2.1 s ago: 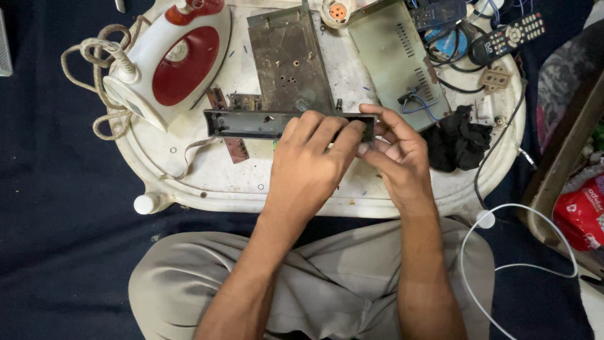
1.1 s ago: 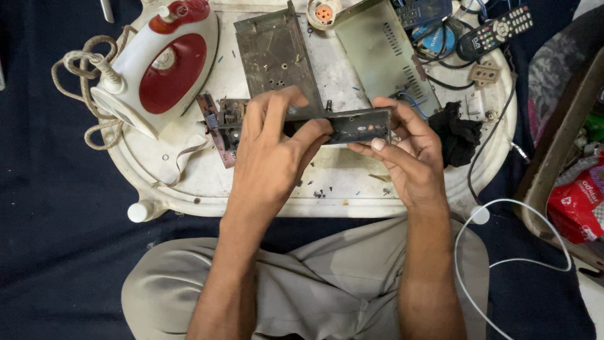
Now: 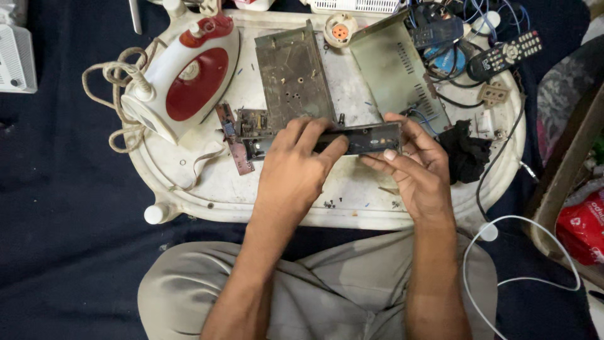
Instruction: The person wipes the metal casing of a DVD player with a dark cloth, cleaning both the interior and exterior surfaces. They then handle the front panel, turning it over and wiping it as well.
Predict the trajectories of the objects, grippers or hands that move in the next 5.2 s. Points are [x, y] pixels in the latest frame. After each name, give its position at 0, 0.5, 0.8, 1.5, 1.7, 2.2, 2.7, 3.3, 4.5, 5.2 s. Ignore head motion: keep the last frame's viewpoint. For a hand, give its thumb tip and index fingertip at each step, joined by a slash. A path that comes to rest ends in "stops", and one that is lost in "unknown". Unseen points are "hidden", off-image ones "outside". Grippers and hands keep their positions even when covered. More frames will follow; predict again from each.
black DVD player front panel: [323, 143] [322, 141] [329, 130] [355, 127] [360, 125] [363, 118] [366, 117] [363, 124] [364, 124] [375, 117]
left hand: [327, 159]/[341, 140] [327, 155]/[340, 136] [337, 145]/[337, 127] [323, 143]/[292, 84] [325, 144]/[290, 86] [326, 138]/[271, 97] [330, 138]/[267, 87] [330, 144]/[268, 95] [322, 136]/[282, 103] [284, 124]/[283, 111]
right hand: [389, 153]/[388, 116] [391, 149]/[389, 116] [403, 147]/[400, 109] [403, 146]/[419, 101] [397, 146]/[427, 97] [397, 143]/[440, 90] [401, 143]/[451, 94] [400, 153]/[433, 120] [421, 149]/[440, 110] [436, 133]/[449, 101]

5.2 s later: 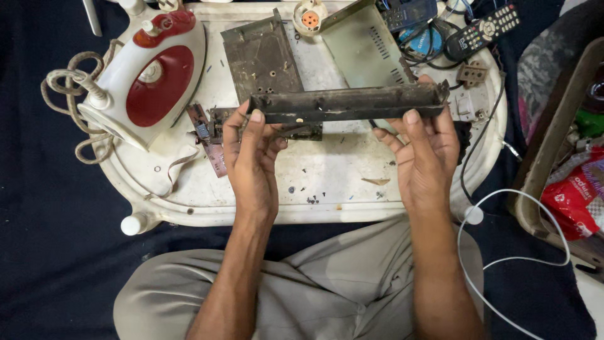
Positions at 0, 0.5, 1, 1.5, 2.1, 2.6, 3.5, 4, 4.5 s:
black DVD player front panel: [347, 104] [352, 103] [357, 108] [360, 109] [359, 112] [360, 111] [368, 114] stops
left hand: [253, 118]/[253, 105] [258, 118]/[255, 105] [262, 124]/[258, 90] [260, 129]/[259, 91] [259, 126]/[260, 87] [261, 134]/[262, 95] [280, 132]/[274, 96] stops
right hand: [410, 115]/[422, 81] [414, 111]/[417, 91] [404, 116]/[411, 81] [402, 119]/[409, 84] [393, 126]/[397, 94] [385, 126]/[394, 94] [386, 121]/[393, 107] [386, 123]/[392, 117] [385, 119]/[390, 114]

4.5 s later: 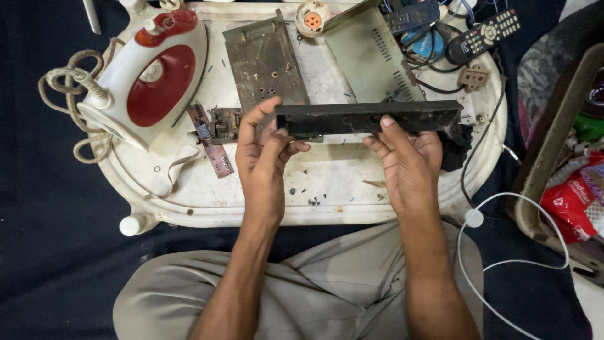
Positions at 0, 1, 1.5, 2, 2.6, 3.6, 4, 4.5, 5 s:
black DVD player front panel: [368, 118] [363, 125] [356, 121] [360, 121] [353, 107] [386, 101] [401, 113] [397, 110] [362, 128]
left hand: [282, 134]/[276, 100] [281, 132]/[274, 102] [273, 124]/[264, 93] [282, 127]/[273, 97] [283, 124]/[274, 113] [336, 157]/[317, 139] [369, 187]/[357, 166] [392, 214]/[381, 186] [321, 139]/[317, 108]
right hand: [387, 120]/[392, 115] [386, 129]/[389, 122] [382, 130]/[386, 120] [380, 128]/[391, 119] [385, 126]/[399, 110] [387, 127]/[406, 95] [423, 122]/[389, 102] [423, 123]/[380, 112] [398, 140]/[352, 124]

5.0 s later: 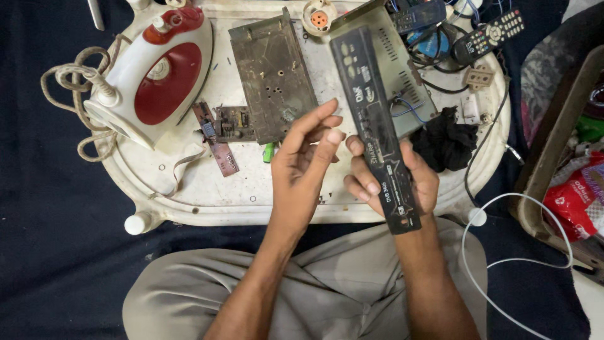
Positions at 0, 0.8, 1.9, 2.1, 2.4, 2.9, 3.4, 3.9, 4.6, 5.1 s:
black DVD player front panel: [376, 130] [358, 140] [359, 138] [358, 139] [360, 140] [355, 142] [356, 145] [351, 146] stops
left hand: [335, 141]/[331, 110] [338, 141]/[332, 124] [333, 141]/[330, 123] [333, 140]/[330, 123] [330, 140]/[328, 122] [326, 141]/[323, 114] [328, 142]/[328, 120] [322, 136]/[318, 122] [323, 140]/[316, 122] [326, 141]/[322, 123]
right hand: [412, 144]/[365, 127] [397, 154]/[348, 153] [399, 148]/[348, 149] [396, 152]/[346, 144] [398, 149]/[345, 145] [397, 149]/[345, 150] [397, 152]/[343, 148] [388, 150]/[339, 147] stops

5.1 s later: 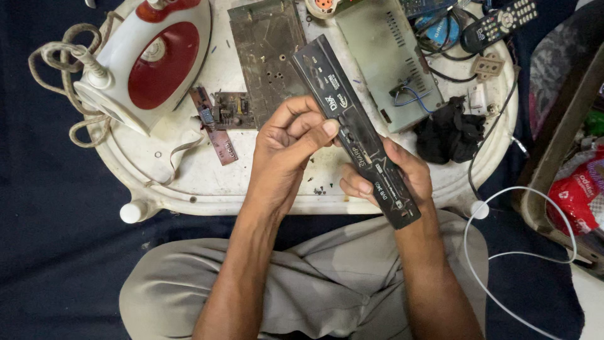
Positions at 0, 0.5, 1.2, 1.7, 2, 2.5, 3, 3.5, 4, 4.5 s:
black DVD player front panel: [357, 132] [350, 126] [355, 129] [350, 129] [352, 128] [359, 139] [348, 138] [340, 150] stops
left hand: [331, 128]/[327, 108] [327, 123]/[322, 102] [333, 130]/[327, 105] [328, 124]/[320, 104] [327, 125]/[319, 109] [324, 127]/[323, 112] [314, 121]/[312, 110] [312, 132]/[315, 121] [315, 132]/[318, 121] [318, 135]/[319, 120]
right hand: [395, 142]/[348, 132] [388, 140]/[345, 127] [395, 144]/[355, 136] [385, 138]/[349, 129] [389, 135]/[351, 127] [378, 142]/[357, 141] [361, 136]/[339, 125] [373, 130]/[351, 111] [371, 130]/[354, 102] [361, 133]/[351, 125]

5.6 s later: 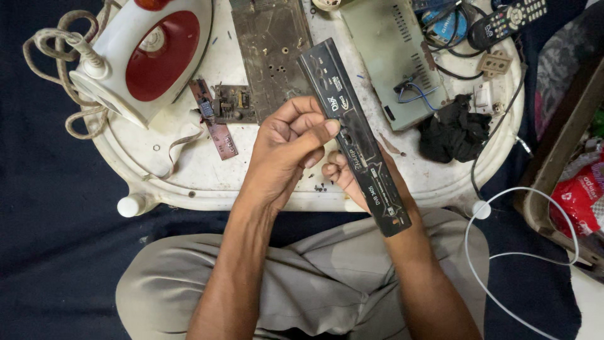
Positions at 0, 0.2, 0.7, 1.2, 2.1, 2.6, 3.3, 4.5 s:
right hand: [368, 138]/[347, 131] [363, 140]/[348, 130] [361, 140]/[353, 133] [360, 136]/[350, 133] [359, 131]/[335, 127] [359, 136]/[335, 130] [362, 131]/[346, 126] [368, 133]/[348, 123]

